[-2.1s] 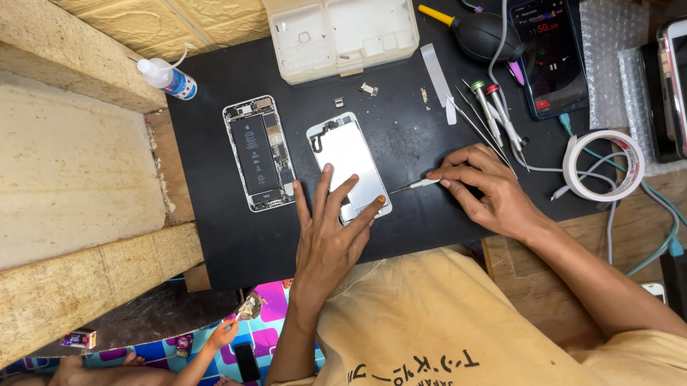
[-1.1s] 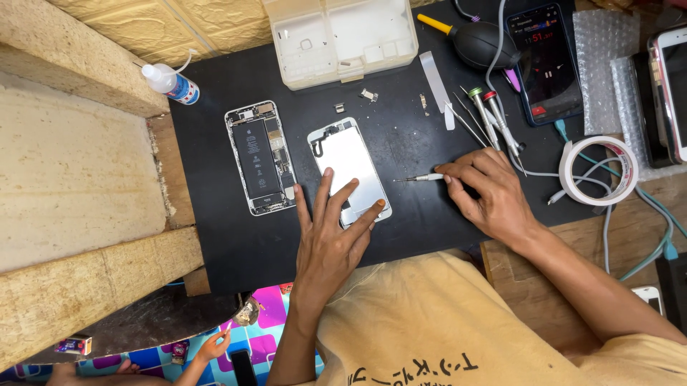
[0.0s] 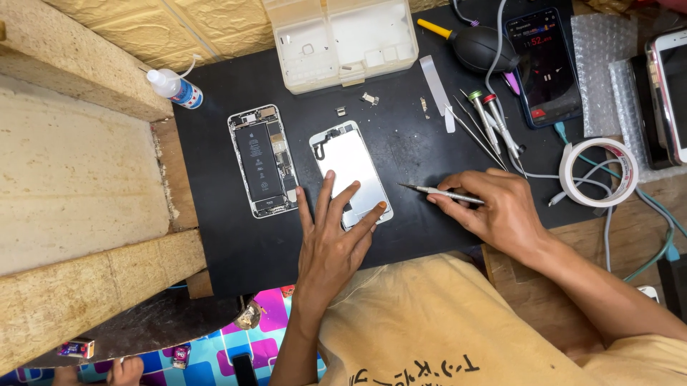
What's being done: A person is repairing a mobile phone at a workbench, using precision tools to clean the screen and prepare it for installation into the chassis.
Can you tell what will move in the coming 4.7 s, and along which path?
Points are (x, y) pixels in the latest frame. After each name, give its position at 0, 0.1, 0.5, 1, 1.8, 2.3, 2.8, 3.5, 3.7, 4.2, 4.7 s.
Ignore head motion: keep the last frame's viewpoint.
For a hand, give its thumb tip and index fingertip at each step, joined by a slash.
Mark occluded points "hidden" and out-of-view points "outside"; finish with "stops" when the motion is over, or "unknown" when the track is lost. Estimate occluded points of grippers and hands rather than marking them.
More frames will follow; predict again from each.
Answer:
silver precision screwdriver with blue cap: (441, 193) (443, 192) (437, 187) (421, 183) (432, 163) (431, 184) (450, 149) (450, 133) (447, 135) (441, 136) (441, 136)
right hand: (433, 195)/(441, 190) (434, 196)/(439, 192) (425, 191)/(426, 191) (393, 191)/(393, 185) (401, 180)/(407, 177) (400, 190)/(404, 181) (419, 164)/(421, 159) (438, 144)/(475, 93) (436, 142)/(471, 91) (433, 143)/(466, 91) (432, 143)/(465, 91)

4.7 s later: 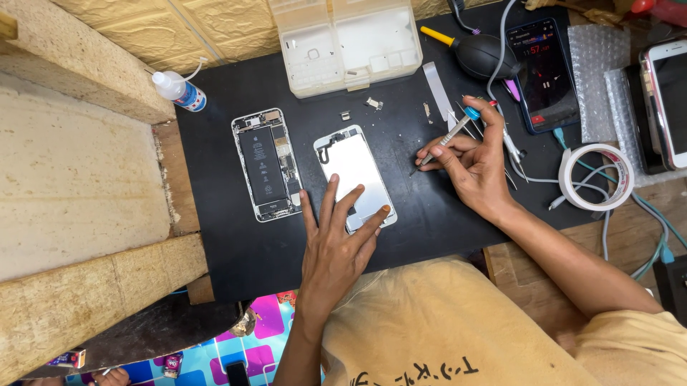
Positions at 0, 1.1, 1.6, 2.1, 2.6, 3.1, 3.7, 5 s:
silver precision screwdriver with blue cap: (445, 140) (455, 154) (451, 180) (438, 195) stops
right hand: (436, 147)/(469, 97) (460, 148)/(478, 126) (450, 186)/(461, 173) (437, 193)/(433, 189) (435, 194)/(433, 192) (435, 194)/(432, 193) (430, 194)/(431, 191) (427, 195)/(427, 191)

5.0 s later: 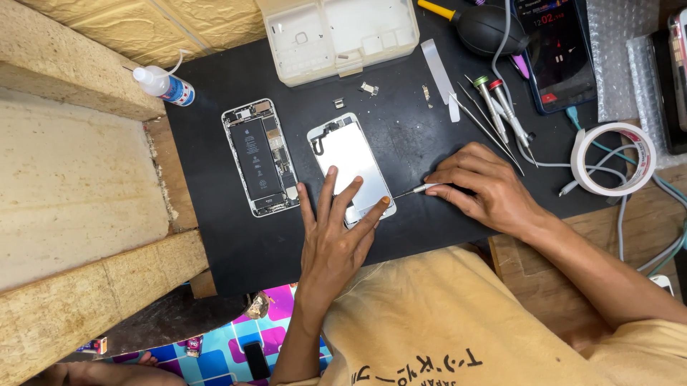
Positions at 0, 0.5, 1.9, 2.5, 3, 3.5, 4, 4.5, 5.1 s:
silver precision screwdriver with blue cap: (434, 184) (433, 185) (436, 184) (436, 185) (435, 186) (464, 146) (460, 114) (463, 99) (467, 102)
right hand: (425, 187)/(425, 183) (425, 188)/(427, 181) (421, 186)/(428, 176) (419, 187)/(427, 182) (420, 186)/(430, 184) (463, 157)/(463, 149) (438, 131)/(441, 118) (447, 106)/(499, 53) (449, 109)/(509, 53)

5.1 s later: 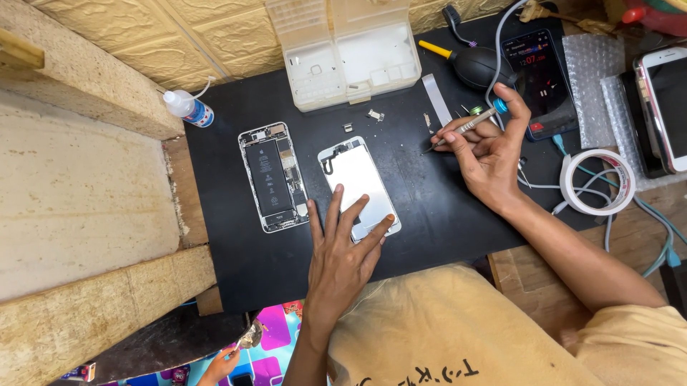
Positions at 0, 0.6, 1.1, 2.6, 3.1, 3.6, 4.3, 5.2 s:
silver precision screwdriver with blue cap: (466, 128) (463, 128) (464, 131) (450, 156) (450, 156) (451, 156) (451, 156) (441, 175)
right hand: (449, 133)/(502, 86) (448, 135)/(496, 86) (459, 131)/(498, 88) (449, 155)/(471, 133) (450, 156)/(472, 132) (450, 155)/(473, 133) (454, 156)/(475, 132) (446, 174)/(467, 151)

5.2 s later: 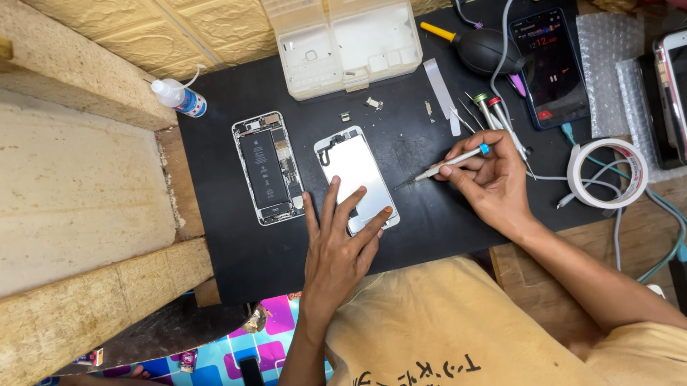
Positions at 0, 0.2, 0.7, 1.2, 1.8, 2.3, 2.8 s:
right hand: (446, 166)/(468, 142) (444, 167)/(465, 148) (439, 168)/(460, 150) (438, 168)/(457, 150) (448, 158)/(470, 143) stops

